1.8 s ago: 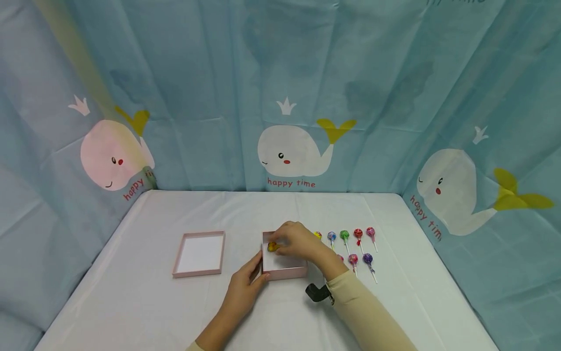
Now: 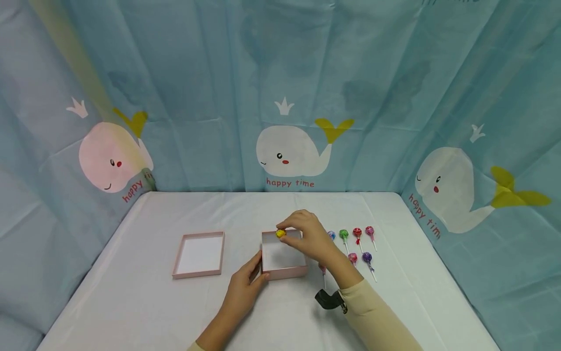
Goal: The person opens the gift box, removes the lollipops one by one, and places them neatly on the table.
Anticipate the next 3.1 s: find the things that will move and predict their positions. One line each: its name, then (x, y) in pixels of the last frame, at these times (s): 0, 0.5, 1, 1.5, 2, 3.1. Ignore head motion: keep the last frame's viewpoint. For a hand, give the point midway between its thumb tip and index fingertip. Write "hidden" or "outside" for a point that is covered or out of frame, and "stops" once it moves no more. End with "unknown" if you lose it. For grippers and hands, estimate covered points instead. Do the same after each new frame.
yellow lollipop: (280, 234) (303, 235) (334, 239) (359, 238) (380, 240) (379, 254)
right hand: (272, 235) (296, 237) (328, 240) (354, 239) (375, 240) (374, 254)

